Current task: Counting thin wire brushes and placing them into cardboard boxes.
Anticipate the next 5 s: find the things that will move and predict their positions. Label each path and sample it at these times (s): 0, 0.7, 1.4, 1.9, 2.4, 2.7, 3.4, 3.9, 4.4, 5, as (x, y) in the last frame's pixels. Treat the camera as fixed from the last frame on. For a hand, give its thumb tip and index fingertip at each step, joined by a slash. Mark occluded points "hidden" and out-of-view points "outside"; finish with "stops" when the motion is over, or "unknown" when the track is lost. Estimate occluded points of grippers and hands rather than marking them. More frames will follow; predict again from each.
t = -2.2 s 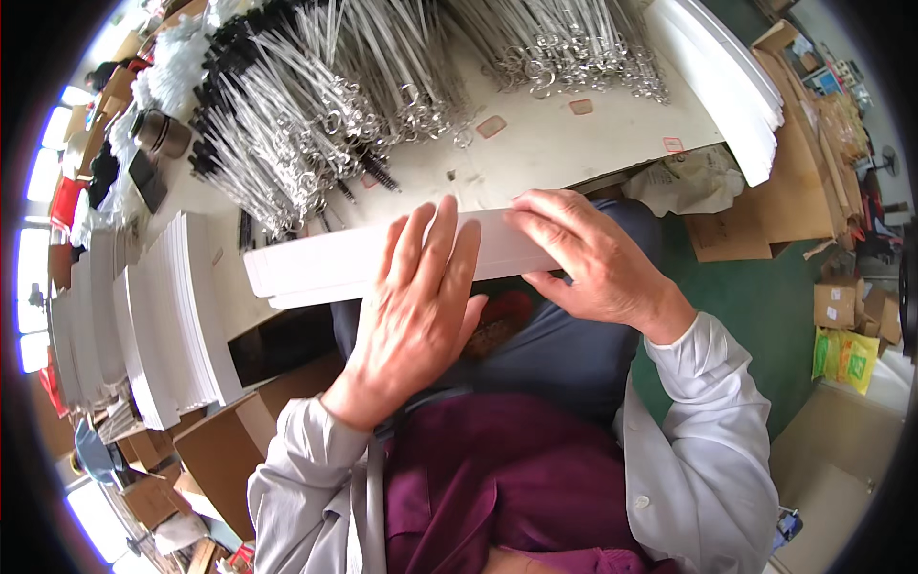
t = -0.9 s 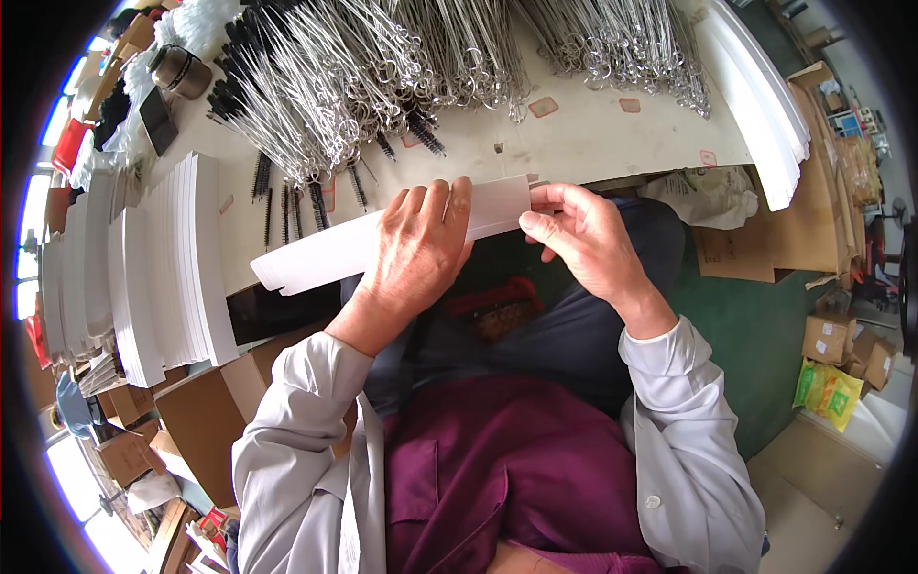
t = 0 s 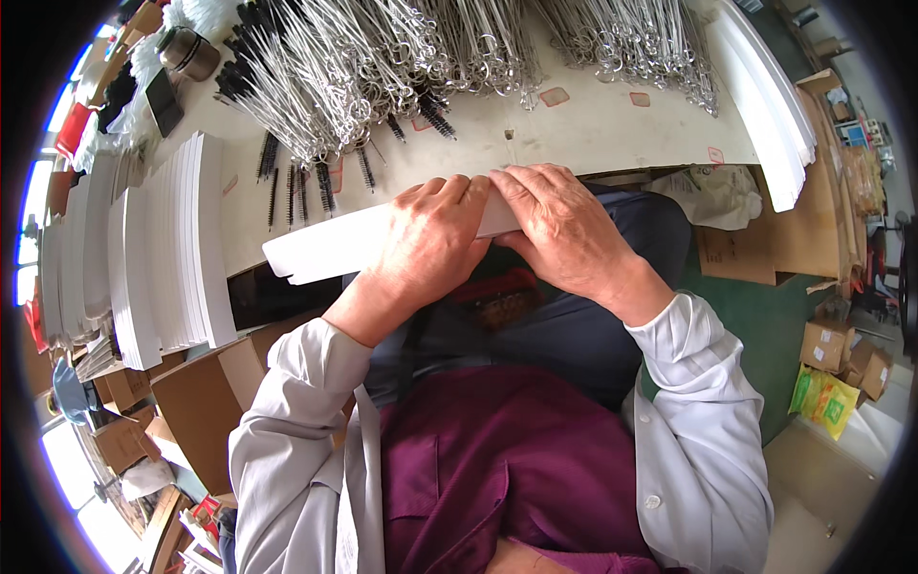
long white cardboard box: (409, 230) (458, 207) (452, 169) (462, 179) (459, 184) (461, 177) (471, 201) (456, 260) (460, 272) (464, 294)
left hand: (477, 237)/(484, 179) (463, 240)/(451, 169) (459, 195)/(441, 145) (446, 212)/(441, 160) (365, 244)/(370, 189) (376, 234)/(376, 184) (366, 256)/(371, 208) (464, 289)/(446, 241) (465, 303)/(443, 257) (480, 316)/(469, 265)
right hand: (507, 234)/(498, 175) (515, 221)/(503, 162) (527, 172)/(503, 132) (500, 201)/(485, 146) (546, 186)/(550, 125) (445, 215)/(436, 160) (584, 182)/(572, 143) (489, 258)/(480, 219) (484, 280)/(484, 265) (475, 302)/(476, 303)

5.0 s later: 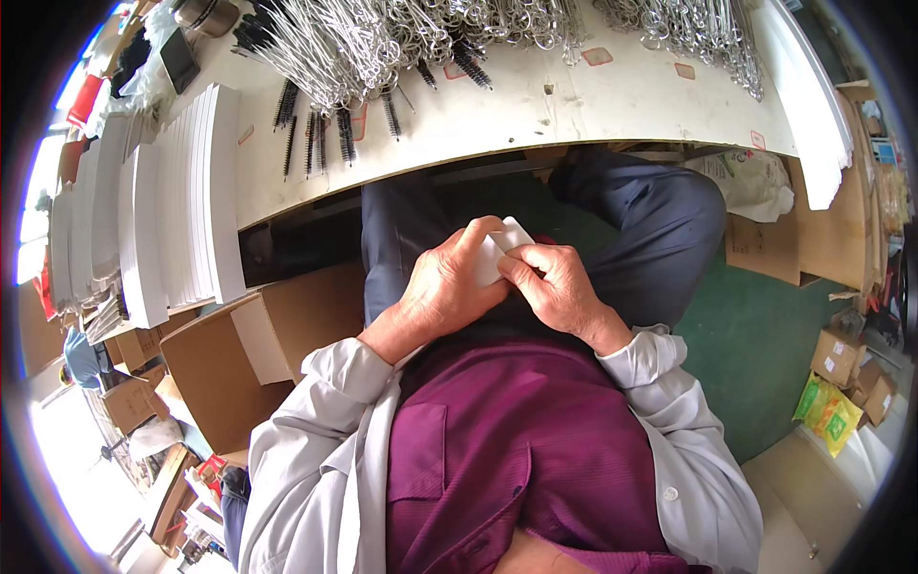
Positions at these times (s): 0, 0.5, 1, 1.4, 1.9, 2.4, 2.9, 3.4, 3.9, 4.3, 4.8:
left hand: (505, 279)/(497, 225) (506, 274)/(491, 236) (504, 275)/(481, 227) (508, 276)/(485, 239) (508, 276)/(489, 249) (508, 283)/(488, 243) (501, 277)/(475, 236) stops
right hand: (500, 264)/(502, 266) (498, 262)/(504, 239) (500, 253)/(496, 245) (499, 250)/(503, 248) (508, 242)/(513, 256) (506, 248)/(512, 260) (496, 266)/(494, 239) (490, 272)/(488, 232) (507, 246)/(509, 257) (501, 249)/(507, 259) (492, 274)/(492, 245)

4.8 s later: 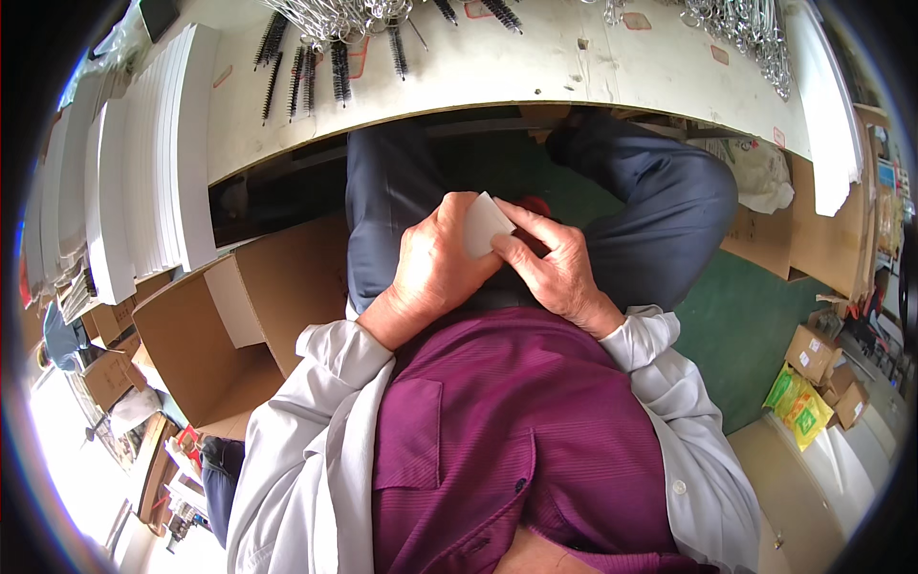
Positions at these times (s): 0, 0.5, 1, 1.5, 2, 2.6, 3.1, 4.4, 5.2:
long white cardboard box: (485, 227) (492, 232) (484, 219) (282, 205) (239, 120) (229, 113) (229, 113) (235, 108) (237, 103)
left hand: (499, 244)/(475, 199) (496, 247)/(482, 203) (500, 237)/(478, 189) (309, 160)/(258, 150) (255, 35)/(230, 53) (320, 53)/(308, 57) (320, 44)/(316, 53) (255, 95)/(231, 80) (257, 83)/(227, 71)
right hand: (496, 239)/(496, 206) (488, 253)/(495, 194) (500, 218)/(494, 183) (569, 99)/(569, 86) (577, 65)/(578, 57) (579, 70)/(580, 62) (564, 70)/(563, 63) outside unknown

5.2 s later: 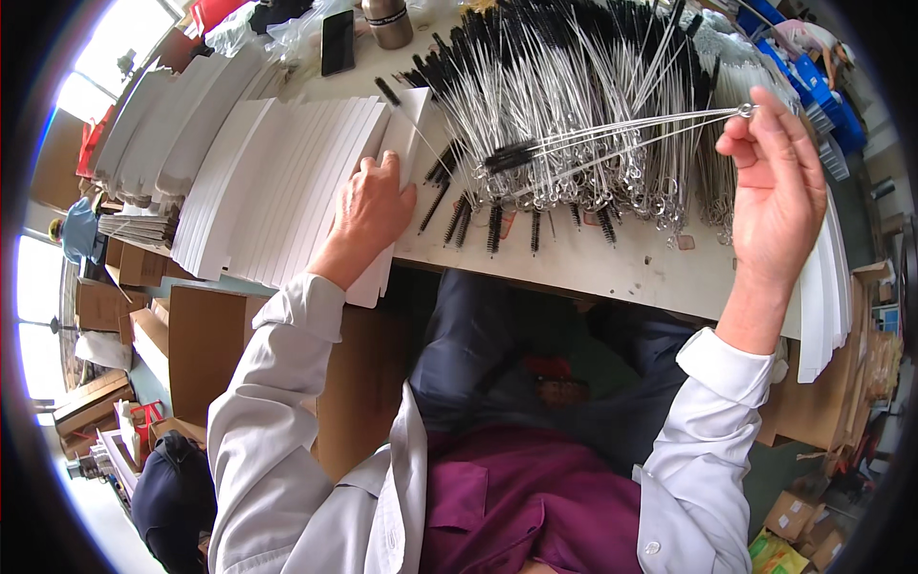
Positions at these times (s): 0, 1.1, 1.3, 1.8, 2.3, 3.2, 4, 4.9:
long white cardboard box: (387, 194) (399, 180) stops
bunch of black-bristled wire brushes: (617, 136) (676, 323) (698, 342) (707, 322) (710, 397) (754, 271) (741, 256) (719, 181)
bunch of white-bristled wire brushes: hidden hidden hidden hidden hidden hidden (728, 156) (785, 123)
left hand: (408, 188)/(387, 160) (707, 287)/(709, 278) (711, 277)/(711, 280) (736, 256)/(731, 268) (737, 446)/(726, 438) (686, 281)/(694, 268) (715, 191)/(707, 189) (779, 106)/(769, 112)
right hand: (772, 122)/(756, 88) (732, 262)/(726, 260) (739, 266)/(728, 259) (749, 293)/(696, 294) (701, 370)/(662, 366) (751, 267)/(734, 257) (734, 261)/(716, 255) (725, 166)/(706, 163)

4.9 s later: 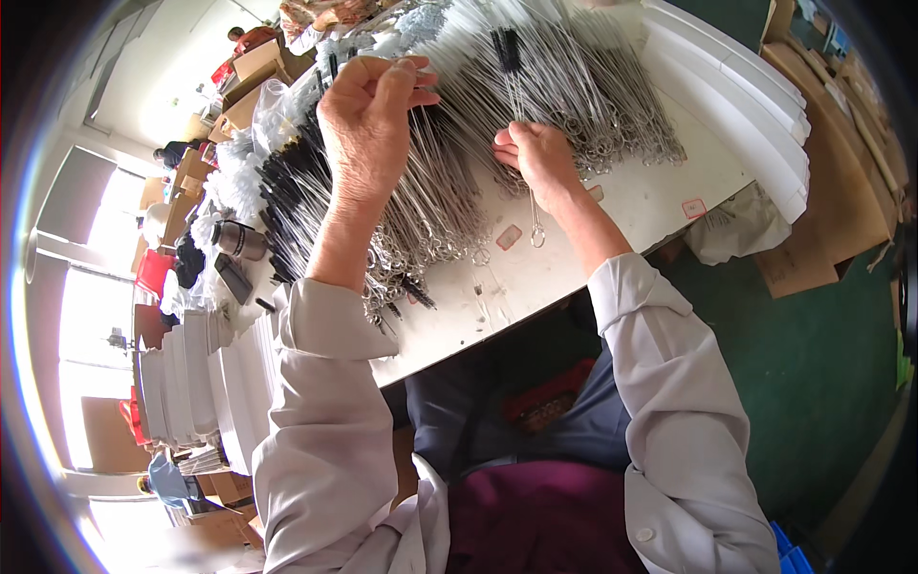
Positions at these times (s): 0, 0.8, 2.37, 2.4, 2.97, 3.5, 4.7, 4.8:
bunch of black-bristled wire brushes: (522, 136) (553, 130) (457, 287) (461, 289) (483, 336) (478, 345) (451, 367) (450, 370)
bunch of white-bristled wire brushes: (438, 57) (254, 57) (449, 324) (455, 325) (493, 348) (488, 355) (462, 375) (461, 378)
left hand: (404, 63)/(415, 73) (131, 118)/(173, 77) (327, 240)/(348, 251) (338, 244)/(355, 253) (376, 291)/(375, 289) (333, 354)/(316, 342) (307, 370)/(323, 347) (317, 376)/(326, 350)
right hand: (510, 121)/(498, 135) (538, 116)/(520, 131) (477, 303)/(466, 334) (480, 312)/(470, 339) (493, 350)/(488, 367) (493, 362)/(487, 363) (473, 384)/(475, 388) (473, 388)/(475, 393)

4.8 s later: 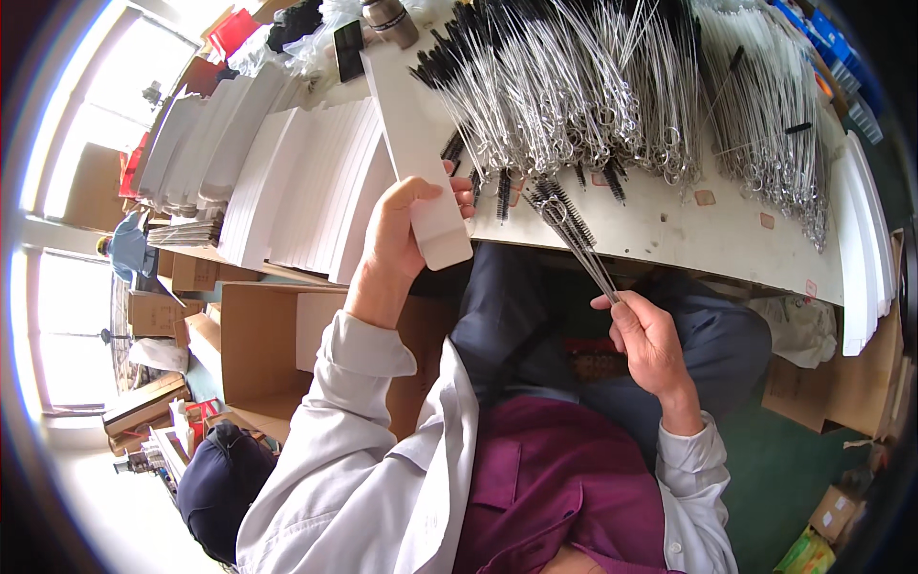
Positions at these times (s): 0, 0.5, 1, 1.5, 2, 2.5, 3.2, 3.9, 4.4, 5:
long white cardboard box: (410, 143) (389, 151) (400, 163) (484, 198) (551, 256) (565, 331) (559, 327) (555, 334) stops
bunch of black-bristled wire brushes: (595, 270) (570, 289) (561, 291) (589, 303) hidden hidden hidden hidden hidden hidden
bunch of white-bristled wire brushes: (601, 284) (581, 307) (574, 314) (611, 329) hidden hidden (632, 318) (625, 324) stops
left hand: (437, 188)/(455, 169) (434, 151)/(444, 139) (449, 166)/(479, 162) (534, 233)/(569, 237) (572, 367)/(584, 331) (568, 353)/(581, 324) (573, 345)/(572, 311) (574, 346)/(570, 315) (575, 350)/(572, 320) (576, 354)/(572, 325)
right hand: (616, 300)/(598, 307) (600, 328)/(583, 329) (590, 329)/(575, 344) (585, 287)/(571, 296) (639, 310)/(635, 322) (629, 338)/(632, 324) (657, 297)/(647, 297) (647, 307)/(657, 288) (646, 309)/(645, 300) (643, 317)/(647, 315)

